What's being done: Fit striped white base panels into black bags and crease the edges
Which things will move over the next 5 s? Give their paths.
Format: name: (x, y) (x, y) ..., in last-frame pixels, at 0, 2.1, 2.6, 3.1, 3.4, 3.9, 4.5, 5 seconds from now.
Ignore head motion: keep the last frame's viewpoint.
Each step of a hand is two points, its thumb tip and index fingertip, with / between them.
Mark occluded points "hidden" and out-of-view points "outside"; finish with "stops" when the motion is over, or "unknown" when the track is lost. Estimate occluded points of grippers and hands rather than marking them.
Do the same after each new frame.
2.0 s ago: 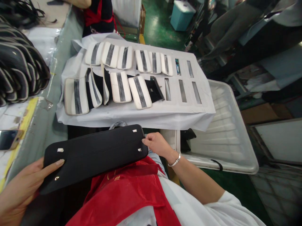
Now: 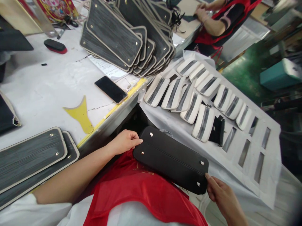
black bag with studded base panel: (171, 160) (170, 160) (177, 161) (175, 162) (177, 162) (173, 161) (172, 160) (171, 159)
right hand: (204, 174)/(209, 188) (210, 179)/(212, 188) (209, 179)/(211, 188) (211, 179)/(213, 189) (205, 175)/(208, 187) (204, 175)/(208, 188) (203, 174)/(205, 186) (201, 174)/(205, 185)

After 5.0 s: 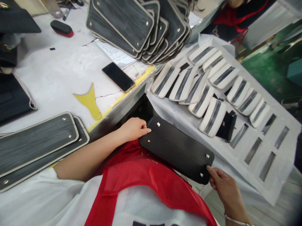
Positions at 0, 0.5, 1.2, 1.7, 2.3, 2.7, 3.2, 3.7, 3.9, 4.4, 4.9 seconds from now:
left hand: (151, 130)/(144, 134) (149, 131)/(142, 135) (150, 133)/(142, 132) (151, 133)/(144, 134) (150, 130)/(141, 135) (156, 127)/(157, 115) (154, 128)/(147, 129) (158, 126)/(150, 129) (154, 127)/(146, 130) (155, 127)/(146, 130) (153, 129)/(145, 130)

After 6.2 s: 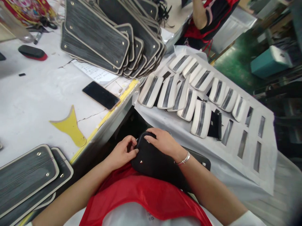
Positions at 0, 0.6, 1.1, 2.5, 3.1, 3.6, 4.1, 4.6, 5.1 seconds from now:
black bag with studded base panel: (165, 164) (167, 167) (175, 166) (177, 164) (180, 153) (183, 171) (176, 166) (176, 167) (182, 174)
left hand: (137, 150)/(135, 147) (143, 148)/(134, 148) (150, 147)/(151, 136) (147, 175)/(149, 172) (171, 162)/(176, 150) (161, 191)/(180, 152) (165, 169)/(171, 143) (190, 164)/(188, 150) (214, 165)/(208, 164)
right hand: (146, 137)/(145, 135) (145, 136)/(146, 133) (163, 179)/(168, 152) (165, 185)/(162, 166) unknown

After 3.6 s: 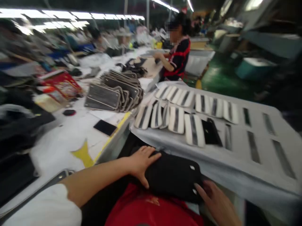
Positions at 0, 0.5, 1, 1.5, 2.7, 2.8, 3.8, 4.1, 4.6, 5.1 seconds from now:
black bag with studded base panel: (166, 175) (162, 173) (161, 172) (164, 176) (164, 180) (164, 181) (160, 175) (159, 175) (162, 174) (161, 173)
left hand: (146, 194)/(161, 157) (153, 176)/(157, 153) (175, 169)/(174, 158) (197, 166)/(191, 167) (197, 168)/(198, 166) (199, 175)/(203, 174) (194, 206)/(202, 194) (192, 208)/(199, 198) (184, 171)/(180, 161) (182, 170)/(180, 162)
right hand: (195, 182)/(197, 182) (196, 181)/(204, 189) (199, 180)/(204, 186) (201, 177)/(203, 186) (201, 200)/(207, 217) (200, 199)/(208, 218) (210, 188)/(208, 182) (206, 204)/(203, 216) (201, 186)/(201, 189) (189, 185)/(191, 194)

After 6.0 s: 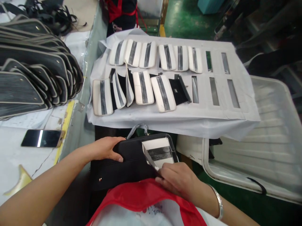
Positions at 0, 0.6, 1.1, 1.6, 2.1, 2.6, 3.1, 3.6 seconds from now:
black bag with studded base panel: (132, 162) (135, 162) (137, 164) (139, 164) (139, 163) (135, 164) (133, 163) (130, 164)
left hand: (122, 159)/(127, 141) (167, 144)/(165, 134) (170, 138)/(167, 137) (176, 151)/(173, 137) (177, 148)/(175, 143) (173, 184)/(177, 165) (169, 179)/(177, 169) (171, 185)/(180, 171)
right hand: (158, 178)/(163, 183) (175, 153)/(179, 161) (175, 160)/(180, 167) (178, 163)/(183, 175) (177, 167)/(183, 181) (180, 171)/(184, 180) (176, 174)/(179, 181) (196, 163)/(191, 160)

